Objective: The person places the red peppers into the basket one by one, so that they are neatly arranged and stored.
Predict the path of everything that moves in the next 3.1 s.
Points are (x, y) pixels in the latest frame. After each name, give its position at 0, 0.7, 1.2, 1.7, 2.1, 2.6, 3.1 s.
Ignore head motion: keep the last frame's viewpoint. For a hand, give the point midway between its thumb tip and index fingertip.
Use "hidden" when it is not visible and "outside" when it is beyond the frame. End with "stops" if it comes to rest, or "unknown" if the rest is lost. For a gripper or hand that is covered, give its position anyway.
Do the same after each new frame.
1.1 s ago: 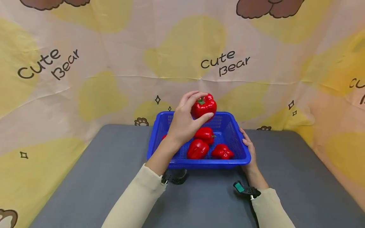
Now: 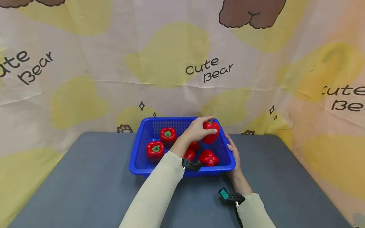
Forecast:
red bell pepper: (210, 132) (203, 134) (203, 138) stops
left hand: (214, 122) (204, 127) (205, 130) (203, 132) (201, 128) (208, 120) (203, 128)

